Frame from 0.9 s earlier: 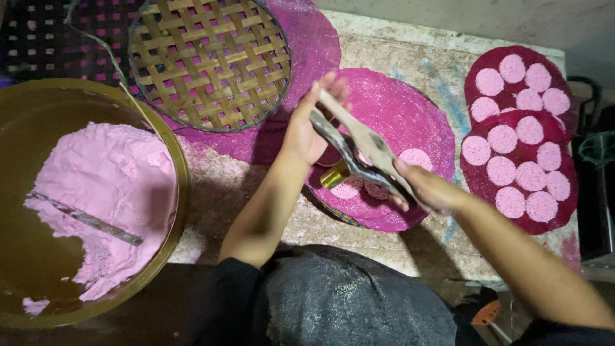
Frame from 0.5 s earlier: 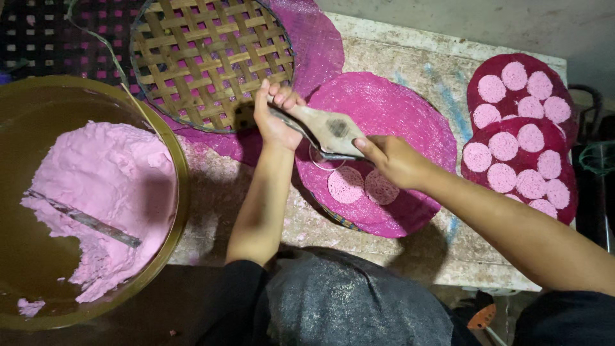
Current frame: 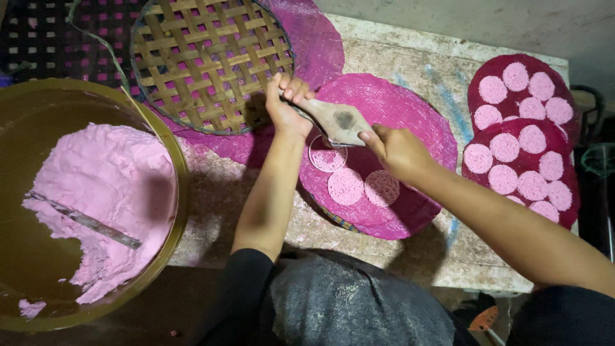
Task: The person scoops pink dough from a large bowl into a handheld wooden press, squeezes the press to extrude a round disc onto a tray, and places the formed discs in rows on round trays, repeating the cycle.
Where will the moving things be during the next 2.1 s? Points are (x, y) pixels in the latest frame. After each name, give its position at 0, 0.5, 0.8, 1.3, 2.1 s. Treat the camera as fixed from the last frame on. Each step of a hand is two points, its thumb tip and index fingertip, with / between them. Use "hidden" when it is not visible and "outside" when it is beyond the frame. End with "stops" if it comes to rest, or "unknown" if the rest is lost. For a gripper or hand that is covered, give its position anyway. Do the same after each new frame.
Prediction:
wooden dough press: (336, 122) (364, 118) (315, 161) (214, 339) outside
left hand: (275, 69)/(281, 86) (297, 67)/(310, 75) (348, 189)/(361, 157) (212, 306)/(227, 285) (21, 262)/(26, 245)
right hand: (362, 134)/(371, 132) (394, 130)/(400, 133) (379, 205)/(403, 164) outside/(248, 320) (80, 236)/(79, 204)

